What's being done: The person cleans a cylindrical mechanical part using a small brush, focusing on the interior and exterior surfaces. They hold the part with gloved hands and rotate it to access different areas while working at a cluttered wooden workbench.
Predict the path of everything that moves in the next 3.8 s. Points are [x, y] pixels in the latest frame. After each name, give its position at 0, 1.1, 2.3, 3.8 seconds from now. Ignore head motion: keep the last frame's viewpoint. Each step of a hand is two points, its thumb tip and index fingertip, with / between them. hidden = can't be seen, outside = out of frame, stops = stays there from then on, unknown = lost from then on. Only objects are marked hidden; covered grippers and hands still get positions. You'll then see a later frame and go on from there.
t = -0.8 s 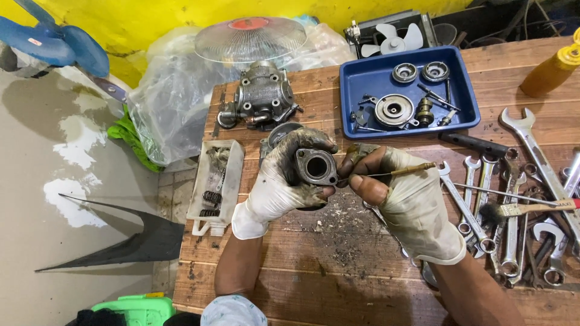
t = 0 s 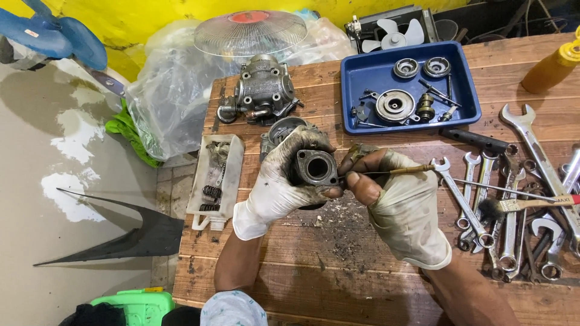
flanged cylindrical metal part: [317, 169] [324, 163] [351, 212] [348, 236]
thin brush with brown handle: [399, 170] [399, 159] [404, 225] [402, 246]
left hand: [343, 190]/[329, 142] [353, 185]/[339, 141] [362, 229]/[361, 199] [353, 254]/[353, 211]
right hand: [343, 176]/[342, 177] [345, 164]/[347, 165] [363, 221]/[367, 219] [373, 236]/[379, 239]

